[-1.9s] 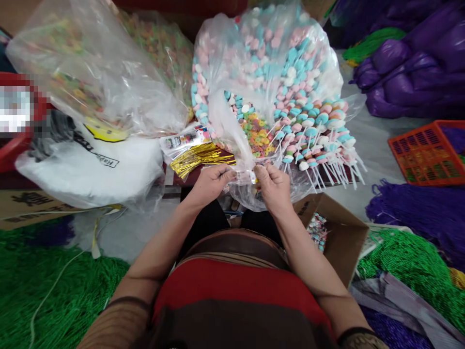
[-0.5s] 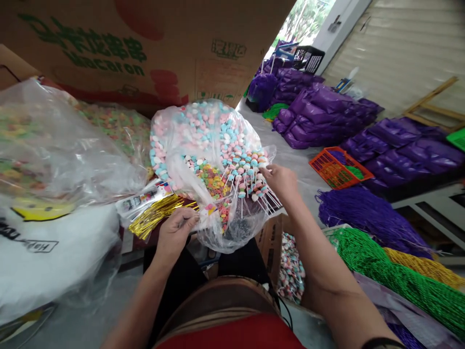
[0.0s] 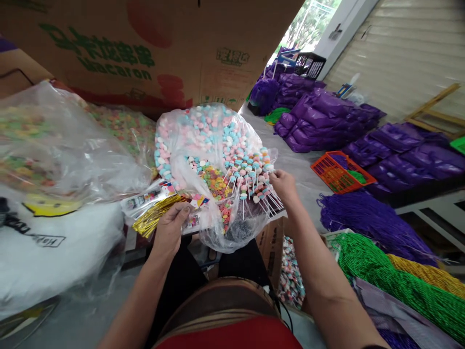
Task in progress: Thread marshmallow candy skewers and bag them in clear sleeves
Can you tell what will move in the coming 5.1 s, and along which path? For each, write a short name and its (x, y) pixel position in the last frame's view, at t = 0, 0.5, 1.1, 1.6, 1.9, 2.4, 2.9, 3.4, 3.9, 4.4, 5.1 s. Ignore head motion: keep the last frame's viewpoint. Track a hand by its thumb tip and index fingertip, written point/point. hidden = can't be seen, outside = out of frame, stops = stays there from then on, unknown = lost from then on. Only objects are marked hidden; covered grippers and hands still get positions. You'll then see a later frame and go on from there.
clear printed candy sleeve: (193, 205) (201, 212) (207, 221) (212, 223) (218, 217) (227, 176) (204, 190) (199, 196) (214, 195) (216, 190) (214, 193)
marshmallow candy skewer: (260, 169) (242, 209) (236, 218) (226, 223) (227, 218) (232, 187) (210, 197) (202, 200) (214, 197) (216, 192) (214, 193)
left hand: (190, 208)/(190, 211) (194, 215)/(195, 213) (202, 219)/(206, 217) (209, 214)/(210, 217) (220, 217)/(218, 214) (219, 208)/(199, 170) (221, 186)/(219, 193) (197, 195)/(203, 183) (226, 203)/(227, 209) (225, 215)/(226, 211) (202, 202)/(206, 201)
right hand: (270, 174)/(268, 180) (260, 215)/(259, 216) (256, 219)/(256, 221) (247, 225)/(246, 229) (245, 222)/(246, 223) (243, 211)/(243, 221) (226, 221)/(221, 225) (219, 228)/(213, 234) (219, 229)/(219, 241) (229, 219)/(225, 226) (230, 224)/(224, 228)

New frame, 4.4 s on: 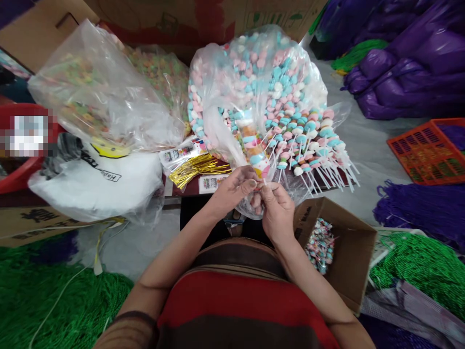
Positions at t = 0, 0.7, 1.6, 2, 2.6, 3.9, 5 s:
clear printed candy sleeve: (252, 148) (248, 152) (230, 177) (229, 172) (235, 180) (241, 163) (277, 179)
marshmallow candy skewer: (252, 150) (248, 152) (230, 177) (229, 172) (235, 180) (241, 163) (277, 179)
left hand: (260, 179)/(260, 175) (234, 160)/(238, 160) (225, 148)/(229, 153) (225, 142)/(220, 152) (238, 150)/(231, 151) (261, 179)/(262, 187) (275, 207)/(273, 216)
right hand: (263, 185)/(256, 192) (263, 190)/(254, 193) (240, 194)/(235, 196) (241, 196)/(236, 196) (249, 200)/(238, 198) (248, 198)/(246, 204) (292, 196)/(280, 179)

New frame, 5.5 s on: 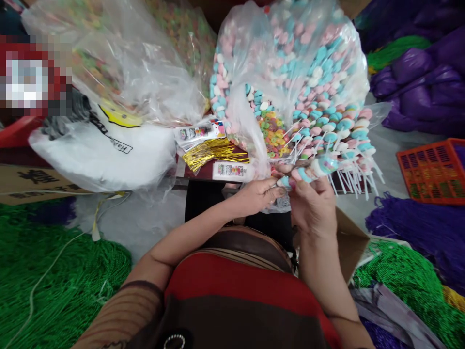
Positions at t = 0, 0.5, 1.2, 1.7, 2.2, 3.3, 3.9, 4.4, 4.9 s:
clear printed candy sleeve: (307, 174) (214, 131) (197, 130) (200, 130) hidden (253, 142) (258, 135) (256, 141) (237, 155)
marshmallow candy skewer: (307, 174) (214, 133) (197, 131) (200, 131) hidden (253, 144) (256, 138) (254, 144) (237, 157)
gold twist tie: hidden hidden hidden (236, 142) (217, 153) (241, 165) (244, 160) (239, 163) (238, 170)
left hand: (293, 192)/(280, 196) (217, 146)/(217, 161) (204, 139)/(207, 154) (207, 138)/(209, 154) unknown
right hand: (293, 180)/(295, 171) (233, 157)/(231, 155) (236, 151)/(235, 155) (240, 146)/(239, 151) (226, 153)/(228, 158) (240, 159)/(241, 169) (249, 158)/(247, 163) (258, 148)/(252, 149) (246, 164)/(243, 168)

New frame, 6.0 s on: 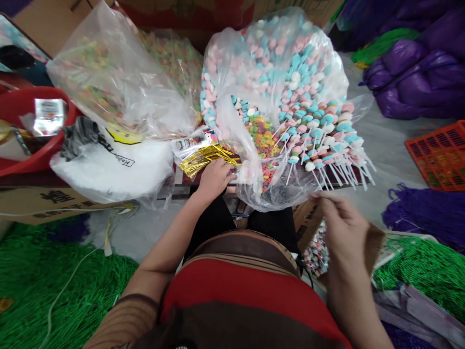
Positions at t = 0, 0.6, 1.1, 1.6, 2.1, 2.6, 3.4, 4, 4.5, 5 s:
clear printed candy sleeve: (240, 175) (234, 171) (241, 157) (249, 166) (263, 181) (261, 179) (251, 167) (245, 163) (249, 171) (247, 174)
marshmallow candy skewer: hidden hidden hidden hidden hidden hidden (330, 123) (294, 160) (292, 168) (286, 176)
left hand: (233, 175)/(231, 171) (227, 161)/(227, 166) (236, 161)/(235, 157) (251, 174)/(248, 170) (268, 181)/(247, 190) (258, 180)/(246, 189) (243, 162)/(240, 170) (232, 162)/(235, 167) (239, 170)/(242, 173) (242, 171)/(245, 174)
right hand: (303, 195)/(296, 191) (248, 167)/(243, 167) (246, 156)/(248, 165) (250, 170)/(252, 178) (272, 174)/(272, 194) (276, 168)/(276, 190) (326, 127)/(324, 130) (315, 170)/(314, 171) (320, 178)/(315, 178) (318, 181)/(314, 181)

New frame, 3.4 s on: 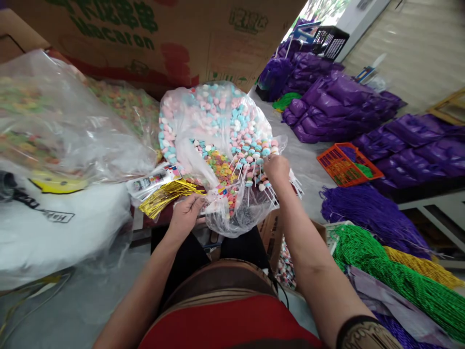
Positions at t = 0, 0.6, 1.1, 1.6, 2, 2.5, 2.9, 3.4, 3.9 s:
clear printed candy sleeve: (215, 199) (210, 196) (214, 203) (213, 206) (219, 210) (220, 209) (225, 188) (212, 193) (210, 186)
marshmallow candy skewer: (267, 155) (248, 187) (248, 195) (245, 202) (237, 209) (232, 209) (235, 193) (219, 198) (214, 191)
left hand: (208, 196)/(206, 203) (198, 198)/(201, 201) (205, 204)/(209, 205) (207, 205)/(211, 206) (215, 205)/(215, 207) (227, 217)/(227, 205) (242, 203)/(247, 201) (216, 170)/(217, 172) (230, 181)/(222, 193)
right hand: (265, 158)/(265, 160) (264, 194)/(263, 194) (268, 199)/(265, 199) (268, 202)/(265, 202) (257, 208)/(256, 209) (254, 209)/(254, 211) (247, 206)/(245, 214) (237, 214)/(233, 217) (231, 215)/(227, 218)

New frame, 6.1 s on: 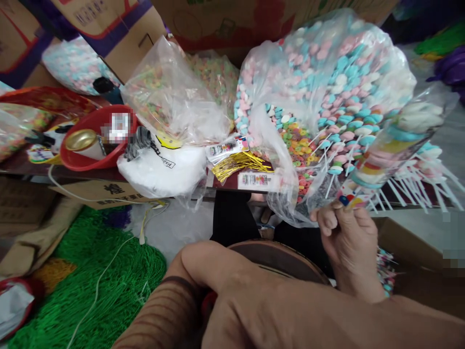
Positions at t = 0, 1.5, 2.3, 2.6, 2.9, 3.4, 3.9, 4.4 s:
clear printed candy sleeve: (392, 143) (352, 151) (296, 163) (287, 160) (284, 156) (319, 189) (291, 166) (223, 146)
marshmallow candy skewer: (392, 143) (352, 151) (296, 165) (287, 160) (284, 158) (317, 193) (290, 168) (223, 147)
right hand: (335, 203)/(336, 213) (333, 199)/(322, 210) (304, 198)/(295, 206) (300, 200)/(291, 207) (291, 200)/(284, 208) (317, 190)/(310, 181) (275, 171)/(284, 166) (257, 157)/(255, 160)

